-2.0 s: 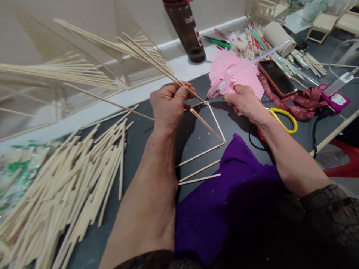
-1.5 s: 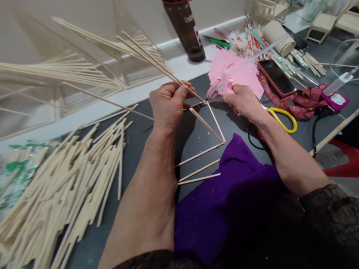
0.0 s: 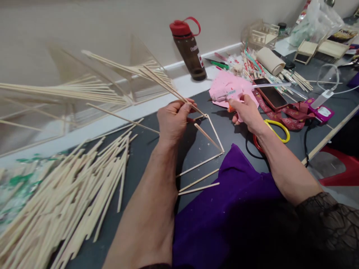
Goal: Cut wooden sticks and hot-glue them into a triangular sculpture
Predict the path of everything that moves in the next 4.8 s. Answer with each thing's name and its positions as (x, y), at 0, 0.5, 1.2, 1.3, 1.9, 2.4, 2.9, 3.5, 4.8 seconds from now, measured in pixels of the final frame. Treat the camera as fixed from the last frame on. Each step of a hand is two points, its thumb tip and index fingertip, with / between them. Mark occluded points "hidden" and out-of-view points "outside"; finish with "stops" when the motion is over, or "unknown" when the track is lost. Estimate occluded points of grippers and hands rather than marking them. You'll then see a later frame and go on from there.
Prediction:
pink hot glue gun: (234, 93) (239, 95) (236, 100) (240, 99) stops
right hand: (228, 100)/(233, 102) (238, 101)/(238, 104) (241, 101)/(239, 93) (227, 106)/(220, 104) (210, 117)/(203, 116) (210, 116)/(203, 116) (210, 116)/(204, 117) (208, 120)/(204, 119) (207, 116)/(205, 117)

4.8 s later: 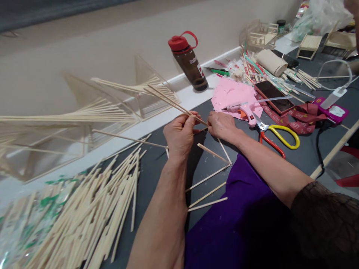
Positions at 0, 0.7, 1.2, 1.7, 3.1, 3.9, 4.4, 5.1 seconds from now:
right hand: (211, 125)/(210, 126) (212, 125)/(210, 126) (212, 124)/(210, 125) (215, 124)/(208, 124) (214, 124)/(211, 127) (216, 122)/(210, 123) (215, 125)/(211, 127) (253, 109)/(255, 113)

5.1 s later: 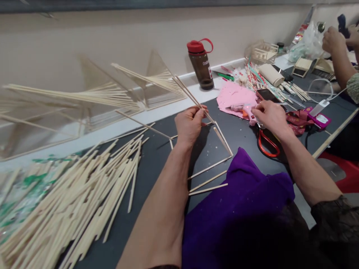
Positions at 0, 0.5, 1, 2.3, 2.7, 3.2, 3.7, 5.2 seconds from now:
pink hot glue gun: (246, 108) (245, 108) (239, 96) (229, 109) stops
pair of long wooden sticks: (194, 99) (194, 99) (193, 100) (186, 101) stops
right hand: (254, 110)/(254, 114) (245, 114)/(252, 114) (239, 113)/(242, 110) (227, 117)/(230, 122) stops

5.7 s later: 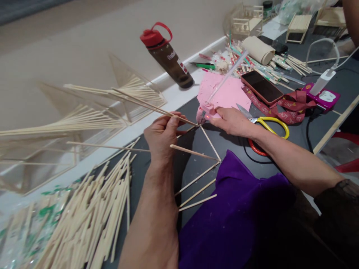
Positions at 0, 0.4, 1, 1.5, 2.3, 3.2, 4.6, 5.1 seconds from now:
pink hot glue gun: (207, 108) (208, 109) (211, 107) (216, 102) (213, 107) (212, 111) hidden (211, 110)
right hand: (208, 120)/(214, 123) (209, 120)/(214, 123) (213, 116)/(216, 118) (206, 111)/(215, 115) (205, 112)/(206, 119) (206, 104)/(211, 122) unknown

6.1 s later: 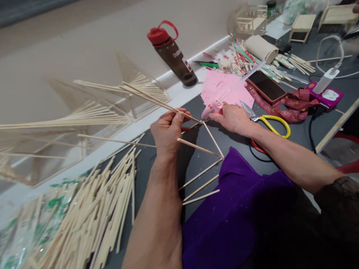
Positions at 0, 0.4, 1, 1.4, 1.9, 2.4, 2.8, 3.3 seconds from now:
left hand: (183, 112)/(185, 111) (183, 111)/(186, 111) (183, 111)/(185, 112) (183, 111)/(185, 112) (184, 111)/(185, 112) (184, 110)/(186, 112) (184, 111)/(186, 111) (196, 120)/(197, 117)
right hand: (209, 115)/(217, 114) (209, 116)/(215, 115) (216, 113)/(216, 115) (216, 113)/(220, 117) (221, 120)/(219, 114) stops

